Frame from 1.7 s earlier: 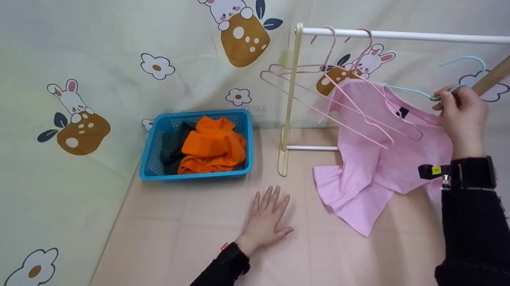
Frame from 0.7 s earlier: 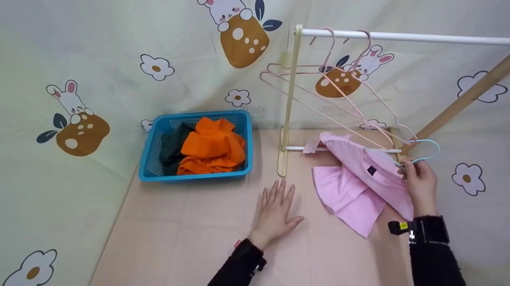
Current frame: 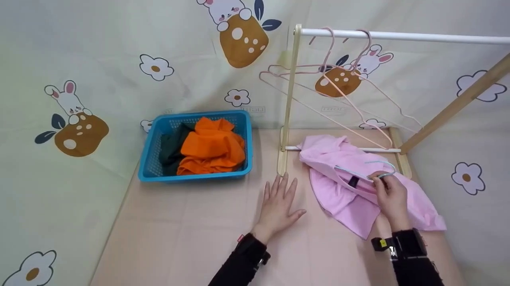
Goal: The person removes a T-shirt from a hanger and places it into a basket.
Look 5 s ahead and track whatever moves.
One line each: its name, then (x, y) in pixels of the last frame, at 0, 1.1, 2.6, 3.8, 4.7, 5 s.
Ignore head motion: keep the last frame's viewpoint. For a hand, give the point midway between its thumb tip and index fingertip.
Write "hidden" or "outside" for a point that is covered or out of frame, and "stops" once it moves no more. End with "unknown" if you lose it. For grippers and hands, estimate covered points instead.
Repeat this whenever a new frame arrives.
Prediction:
pink T-shirt: (359, 184) (329, 195) (328, 199) stops
light blue hanger: (367, 179) (331, 188) (330, 169) (374, 145) (457, 107) (457, 101)
left hand: (297, 197) (284, 189) (278, 192) (285, 194) (268, 171) (269, 168)
right hand: (370, 180) (335, 188) (344, 171) (399, 150) (509, 113) (497, 100)

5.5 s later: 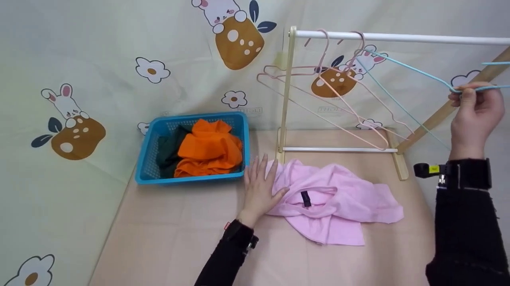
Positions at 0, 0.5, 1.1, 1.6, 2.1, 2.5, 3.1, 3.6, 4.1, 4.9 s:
pink T-shirt: (327, 200) (327, 200) (327, 200) (327, 200) (328, 201) (328, 203) (327, 206) (320, 203) (280, 168) (198, 133)
light blue hanger: (434, 97) (409, 80) (405, 97) stops
left hand: (279, 177) (297, 185) (308, 197) (314, 209) (312, 212) (310, 213) (299, 207) (287, 195) (256, 154) (160, 124)
right hand: (459, 87) (426, 57) (411, 69) (419, 93) (416, 119) (415, 137) (409, 163) (381, 174) (371, 178) (365, 181)

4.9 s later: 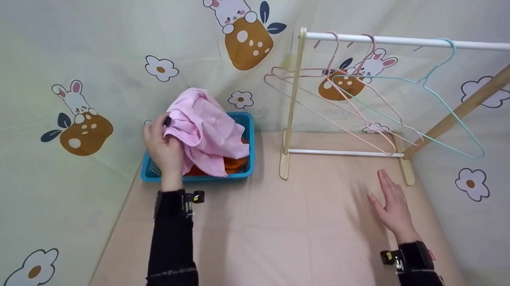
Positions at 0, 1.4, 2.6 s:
pink T-shirt: (205, 132) (200, 146) (198, 145)
left hand: (168, 122) (192, 161) (187, 168)
right hand: (371, 185) (359, 188) (348, 189)

